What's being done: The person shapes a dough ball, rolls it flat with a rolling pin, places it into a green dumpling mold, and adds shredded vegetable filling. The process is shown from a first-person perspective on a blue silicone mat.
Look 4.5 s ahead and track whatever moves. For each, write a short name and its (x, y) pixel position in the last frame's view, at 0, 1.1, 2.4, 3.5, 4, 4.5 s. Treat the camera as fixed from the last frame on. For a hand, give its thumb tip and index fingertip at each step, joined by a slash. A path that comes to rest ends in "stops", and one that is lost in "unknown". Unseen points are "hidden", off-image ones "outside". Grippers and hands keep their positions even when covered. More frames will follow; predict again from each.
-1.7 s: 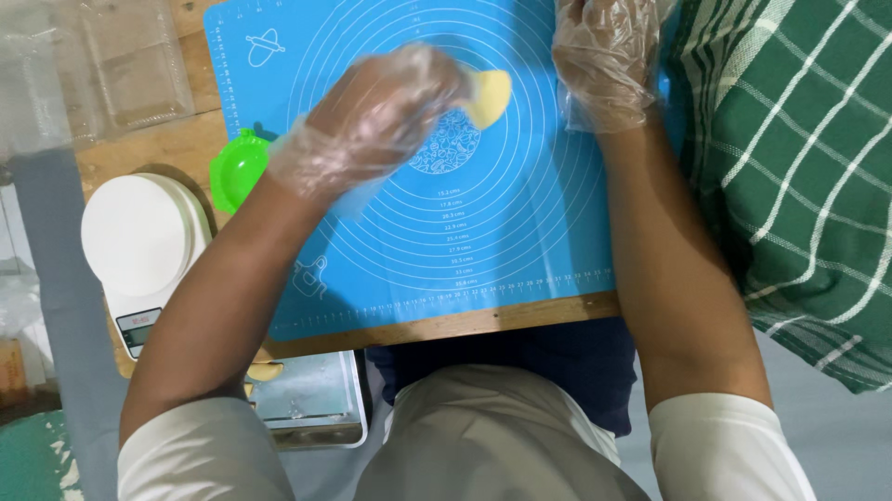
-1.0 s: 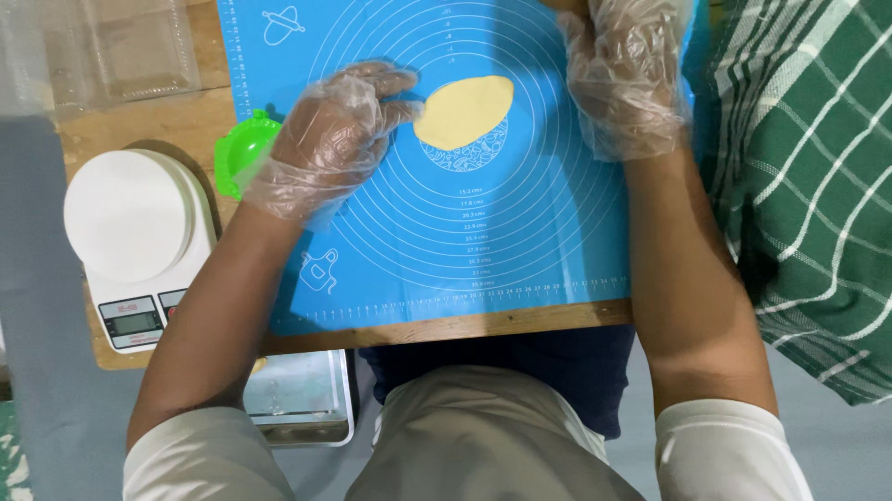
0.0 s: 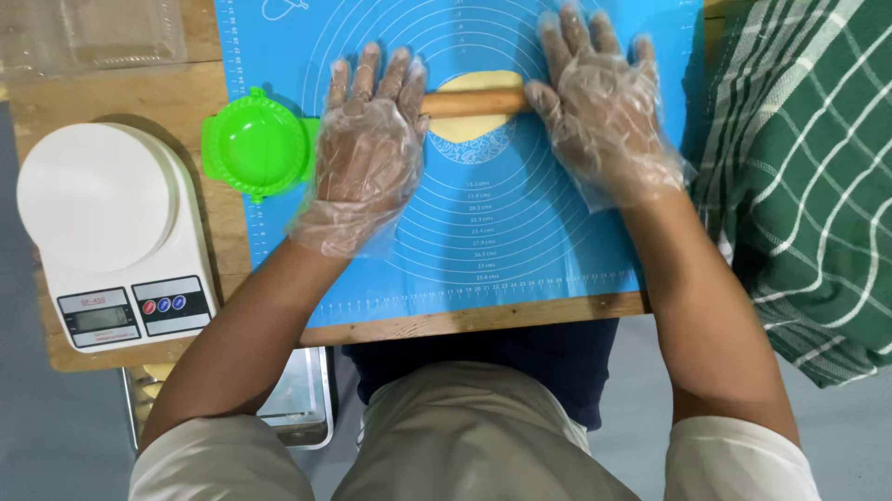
wooden rolling pin: (485, 102) (488, 90) (512, 129) (487, 89) (475, 45) (473, 50)
left hand: (422, 120)/(416, 68) (414, 122)/(410, 108) (441, 174)/(450, 104) (424, 62)/(400, 7) outside unknown
right hand: (530, 85)/(550, 19) (536, 49)/(534, 7) (539, 175)/(579, 90) (523, 72)/(525, 5) outside outside

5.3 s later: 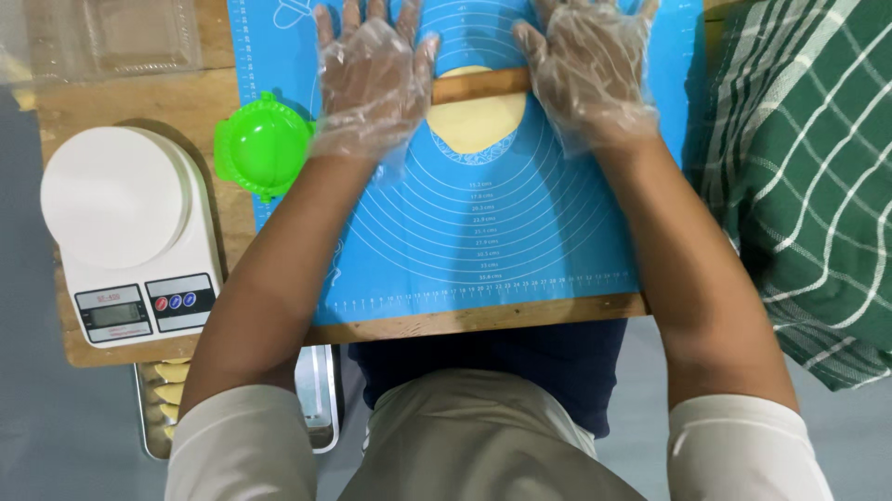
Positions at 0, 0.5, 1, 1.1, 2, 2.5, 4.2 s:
wooden rolling pin: (486, 84) (486, 72) (496, 125) (494, 116) (499, 113) (502, 154) (483, 107)
left hand: (433, 40)/outside (435, 101)/(420, 67) (446, 119)/(420, 64) (442, 85)/(411, 27) (451, 82)/(431, 13) (453, 142)/(450, 72) unknown

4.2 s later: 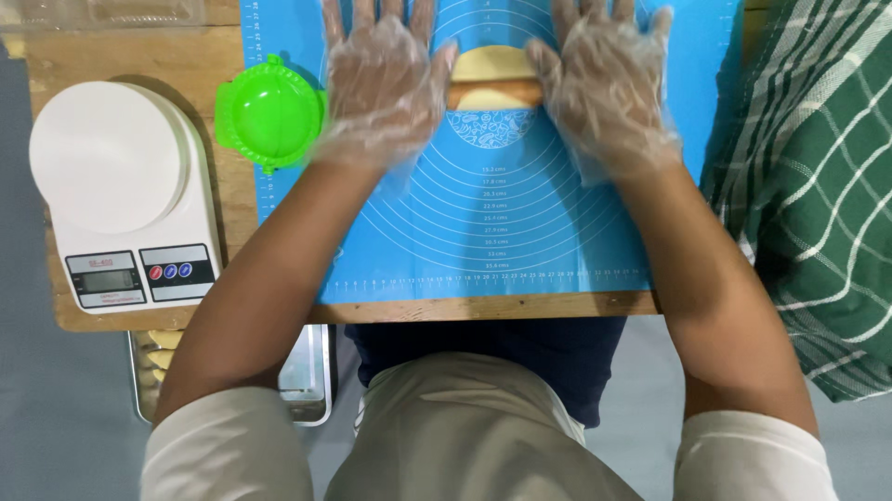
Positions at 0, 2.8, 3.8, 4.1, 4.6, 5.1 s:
wooden rolling pin: (498, 93) (516, 100) (531, 213) (528, 180) (514, 95) (506, 105)

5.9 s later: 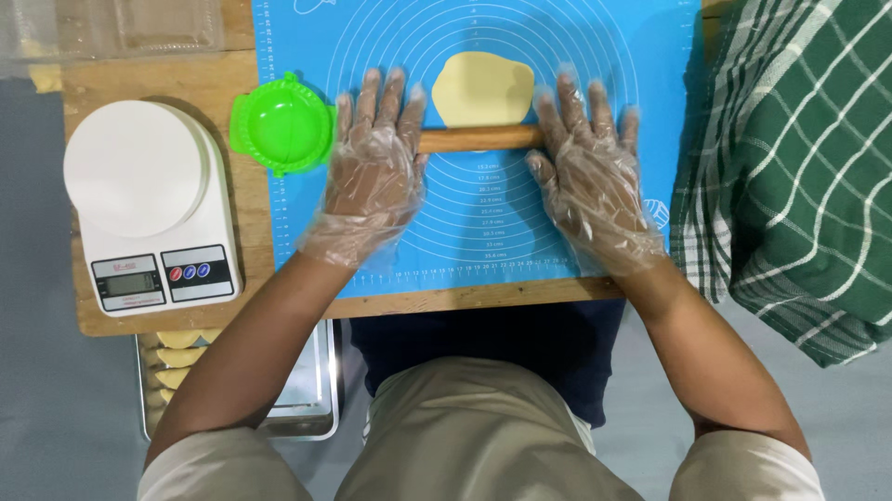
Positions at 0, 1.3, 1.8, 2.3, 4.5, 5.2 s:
wooden rolling pin: (491, 138) (507, 38) (499, 32) (496, 21) (480, 51) (487, 75)
left hand: (424, 156)/(416, 97) outside outside (453, 44)/(427, 18) (432, 9)/(411, 6) (435, 100)/(421, 64)

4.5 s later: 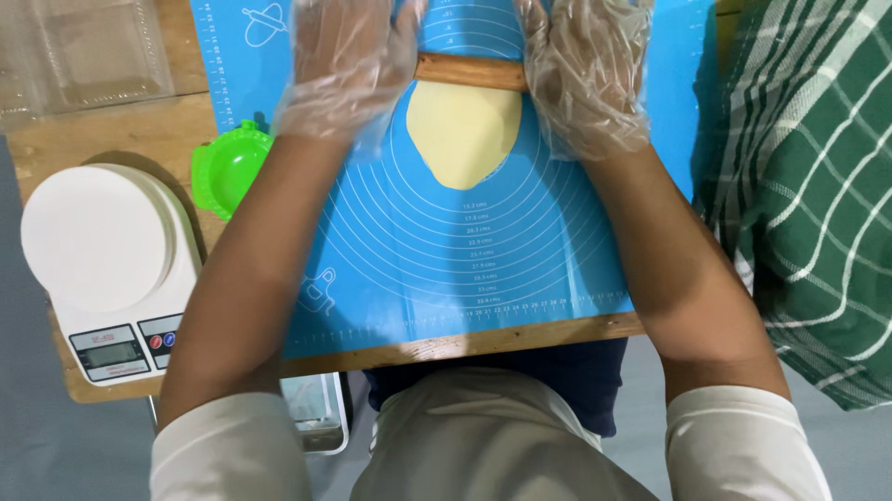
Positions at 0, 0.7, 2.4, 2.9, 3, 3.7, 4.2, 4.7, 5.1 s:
wooden rolling pin: (477, 72) (485, 99) (524, 217) (498, 132) (496, 126) (506, 164) (517, 199) (523, 207) (503, 155)
left hand: (420, 31)/(396, 27) (428, 128)/(412, 90) (442, 230)/(455, 191) (428, 158)/(423, 120) (439, 147)/(430, 101) (446, 176)/(466, 128) (418, 205)/(466, 164) (441, 218)/(444, 177) (432, 146)/(429, 109)
right hand: (541, 10)/outside (519, 25)/(533, 10) (544, 250)/(583, 165) (547, 70)/(568, 90) unknown

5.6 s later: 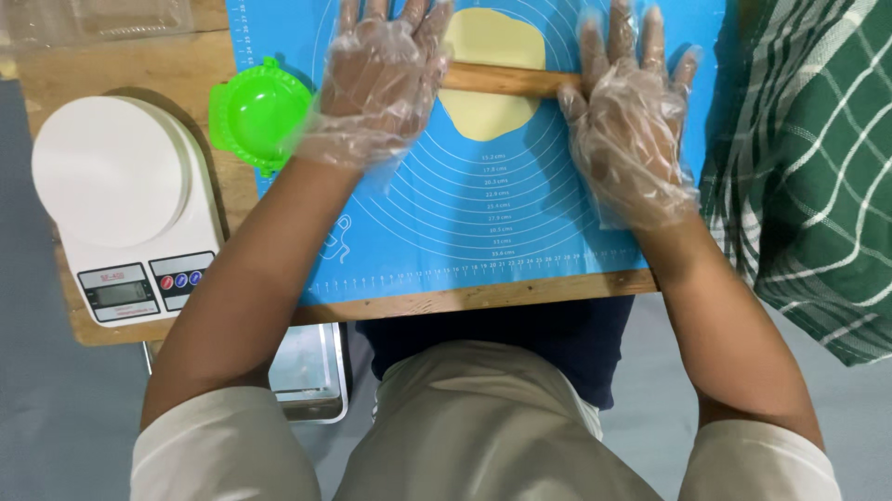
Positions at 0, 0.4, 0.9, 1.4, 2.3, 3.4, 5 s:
wooden rolling pin: (514, 81) (502, 113) (487, 139) (490, 146) (479, 91) (494, 148) (536, 22)
left hand: (443, 52)/outside (418, 108)/(428, 37) (407, 156)/(414, 84) (404, 181)/(417, 115) (391, 100)/(384, 62) (383, 185)/(402, 137) outside
right hand: (565, 87)/(592, 16) (543, 139)/(569, 60) (532, 179)/(553, 99) (536, 191)/(554, 110) (539, 106)/(544, 56) (523, 205)/(550, 114) outside

